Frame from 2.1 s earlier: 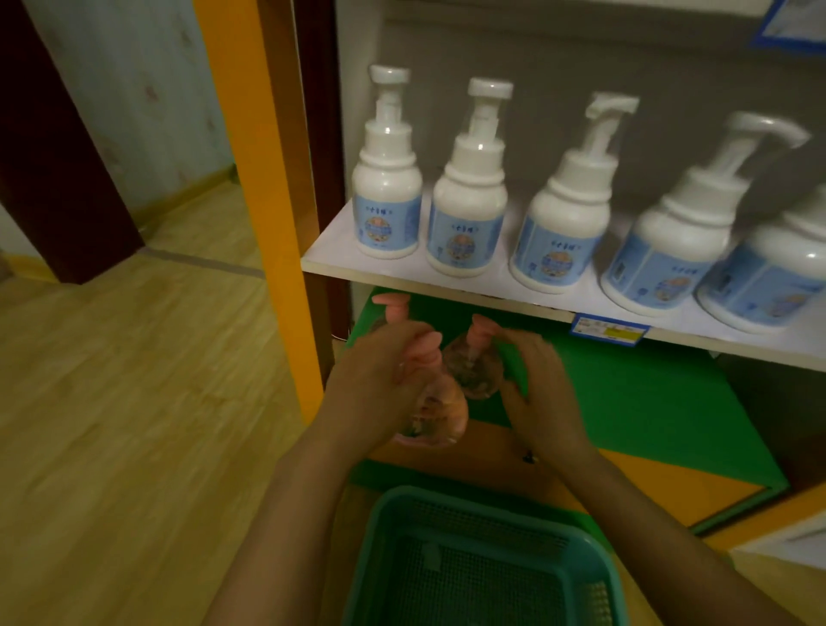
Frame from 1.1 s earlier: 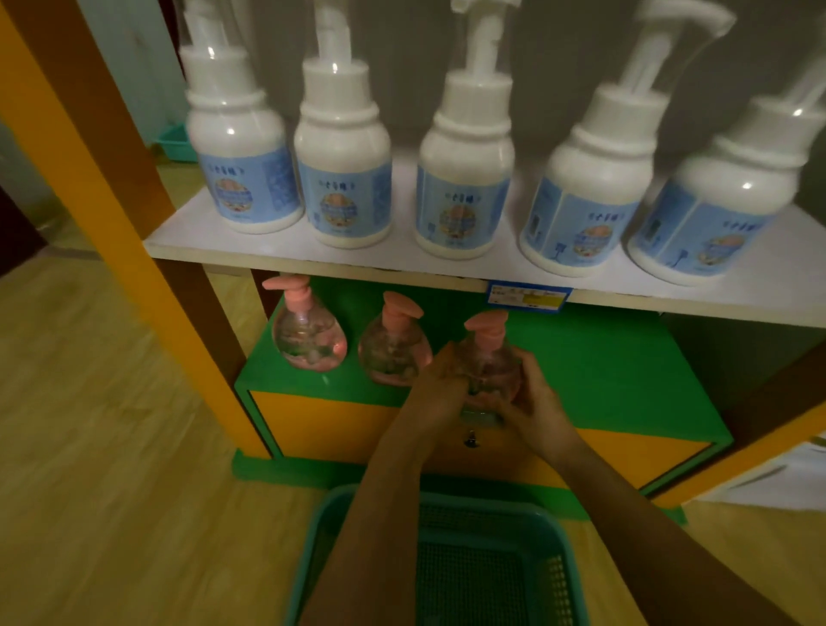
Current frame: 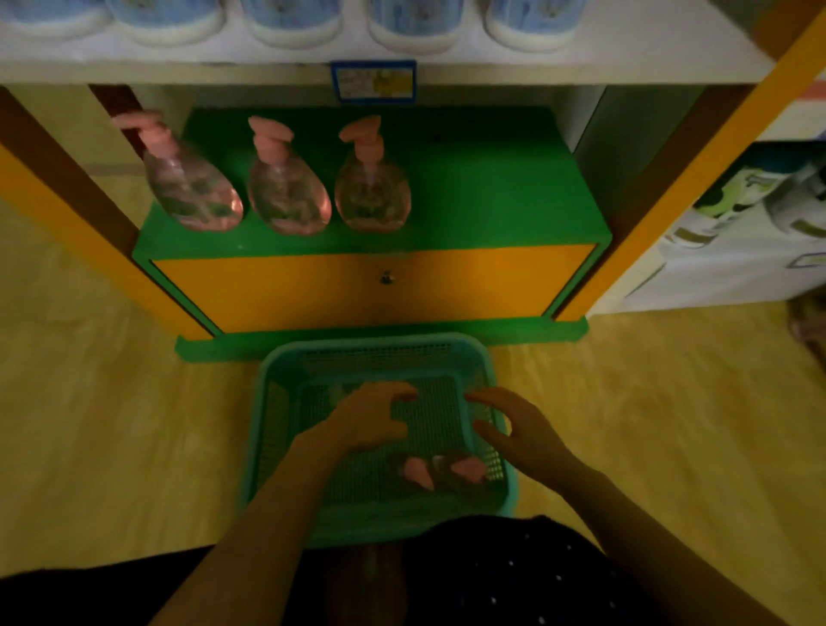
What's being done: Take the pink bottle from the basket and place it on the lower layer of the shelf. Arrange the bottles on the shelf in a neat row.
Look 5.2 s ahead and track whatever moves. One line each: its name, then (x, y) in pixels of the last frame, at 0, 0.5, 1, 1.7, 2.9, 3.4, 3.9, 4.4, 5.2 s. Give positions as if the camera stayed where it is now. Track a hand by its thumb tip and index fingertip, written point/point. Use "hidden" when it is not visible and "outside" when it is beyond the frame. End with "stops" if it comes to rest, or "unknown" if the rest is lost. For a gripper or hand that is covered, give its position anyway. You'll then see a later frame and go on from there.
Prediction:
pink pump bottle: (461, 471) (459, 467) (466, 408) (461, 193) (450, 170) stops
pink pump bottle: (412, 472) (422, 473) (407, 422) (338, 251) (504, 233) (551, 189) (551, 171) (545, 143) hidden
left hand: (411, 425)/(418, 387) (421, 470)/(431, 467) (416, 399)/(421, 384) (359, 213)/(362, 211) (527, 188)/(530, 163) unknown
right hand: (467, 420)/(466, 391) (457, 470)/(462, 445) (481, 392)/(476, 372) (472, 172)/(464, 136) (497, 272)/(495, 215) (548, 221)/(551, 177) (543, 205)/(549, 154) (519, 142)/(525, 117) unknown

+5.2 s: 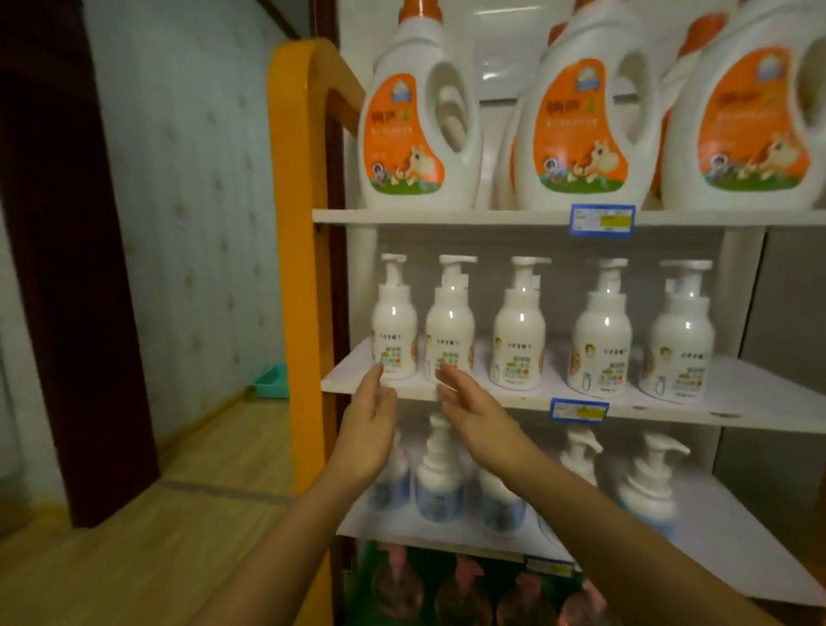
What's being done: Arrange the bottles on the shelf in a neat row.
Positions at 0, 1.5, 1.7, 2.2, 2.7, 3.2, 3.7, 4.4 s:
white pump bottle with green lettering: (449, 330) (449, 330) (456, 331) (466, 331) stops
white pump bottle with green lettering: (518, 336) (518, 336) (518, 336) (518, 336) (518, 336) (532, 336) (532, 338) (545, 338)
left hand: (395, 382)/(390, 354) (384, 356)/(379, 321) (440, 370)/(441, 332) (461, 375)/(448, 338) (464, 380)/(450, 337) (537, 381)/(530, 339) (527, 375)/(524, 343) (543, 376)/(538, 345)
right hand: (442, 400)/(439, 359) (442, 358)/(437, 331) (466, 366)/(470, 335) (474, 371)/(477, 336) (481, 372)/(479, 354) (556, 377)/(552, 357) (553, 379)/(540, 337) (560, 376)/(550, 346)

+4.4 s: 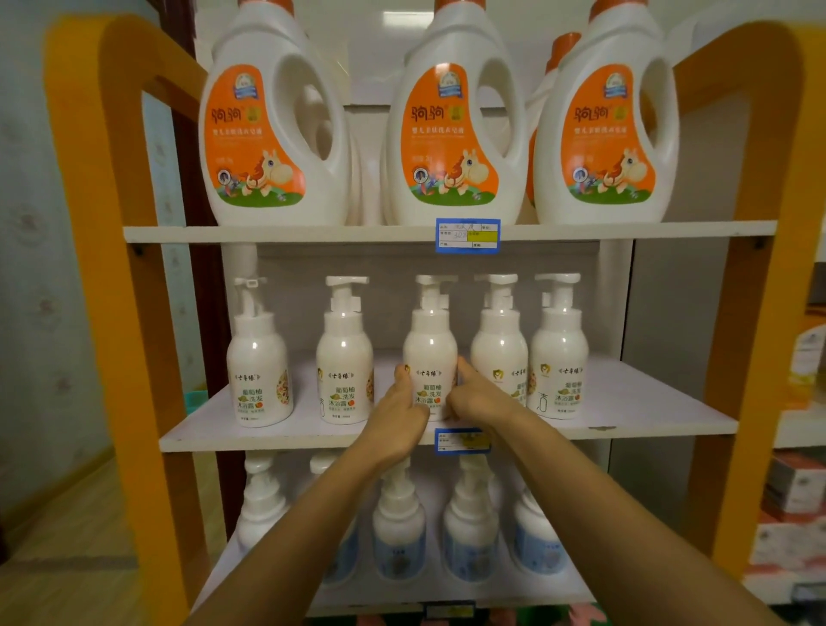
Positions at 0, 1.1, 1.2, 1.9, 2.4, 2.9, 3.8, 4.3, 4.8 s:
white pump bottle with green lettering: (558, 359) (558, 359) (558, 359) (558, 359) (569, 355) (584, 353) stops
white pump bottle with blue label: (338, 549) (338, 549) (338, 549) (338, 549) (338, 549) (338, 549) (338, 549) (338, 549) (333, 526)
left hand: (424, 403)/(420, 367) (497, 411)/(492, 370) (497, 407)/(498, 373) (501, 402)/(477, 351) (585, 405)/(570, 359) (597, 400)/(567, 354) (427, 518)/(439, 483) (283, 590)/(280, 544) (322, 556)/(305, 519)
right hand: (443, 401)/(434, 368) (524, 406)/(508, 370) (531, 409)/(513, 368) (539, 410)/(517, 380) (605, 390)/(607, 351) (594, 390)/(597, 358) (537, 470)/(532, 422) (350, 593)/(359, 530) (337, 559)/(341, 513)

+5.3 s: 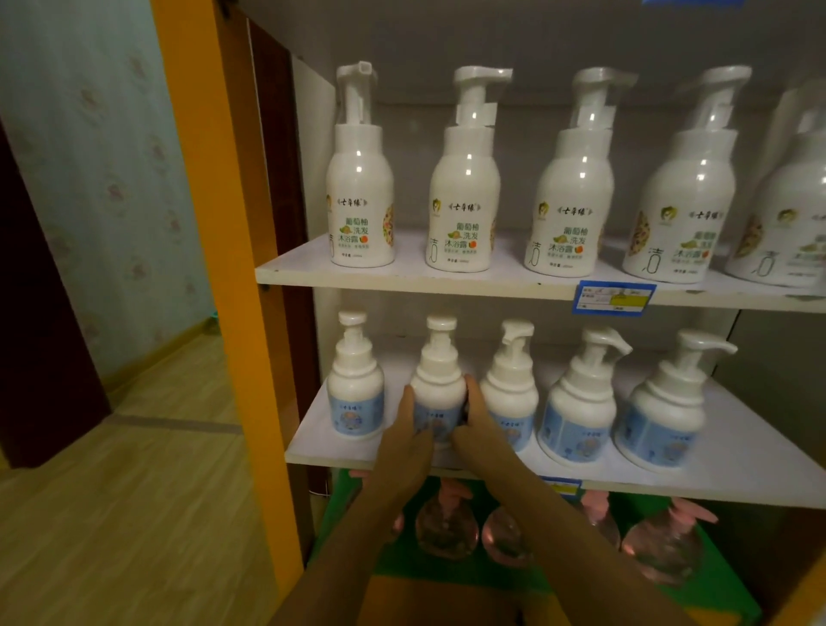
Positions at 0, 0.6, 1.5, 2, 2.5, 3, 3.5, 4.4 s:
white pump bottle with blue label: (578, 409) (578, 409) (578, 409) (603, 407) (595, 407) (606, 408) (615, 407) (614, 407)
white pump bottle with blue label: (663, 412) (663, 412) (663, 412) (663, 412) (663, 412) (663, 412) (663, 412) (711, 417)
left hand: (430, 426)/(413, 380) (511, 441)/(514, 398) (512, 446)/(486, 392) (633, 462)/(605, 400) (616, 452)/(584, 394) (622, 450)/(596, 400) (622, 460)/(583, 396) (720, 472)/(688, 414)
right hand: (452, 421)/(457, 377) (523, 417)/(527, 402) (531, 434)/(529, 400) (628, 435)/(632, 387) (609, 422)/(615, 381) (629, 428)/(632, 382) (667, 429)/(647, 395) (722, 459)/(716, 414)

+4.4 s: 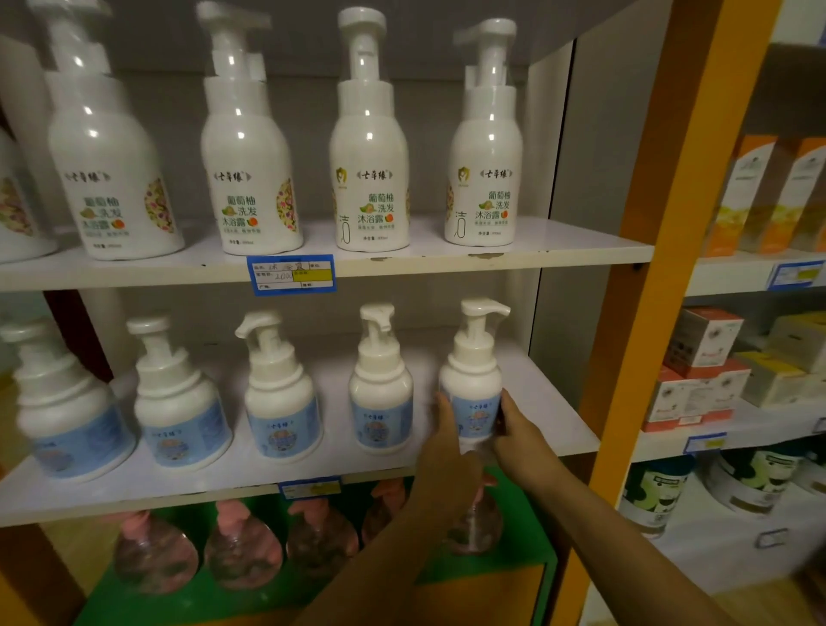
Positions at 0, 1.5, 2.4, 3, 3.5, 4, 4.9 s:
pink pump bottle: (386, 512) (386, 512) (386, 512) (386, 512) (386, 512) (386, 512) (407, 518)
left hand: (470, 441)/(449, 386) outside/(168, 574) (231, 580)/(218, 521) (294, 590)/(289, 517) unknown
right hand: (475, 427)/(477, 382) (262, 588)/(262, 551) (251, 587)/(266, 518) (323, 587)/(338, 521) unknown

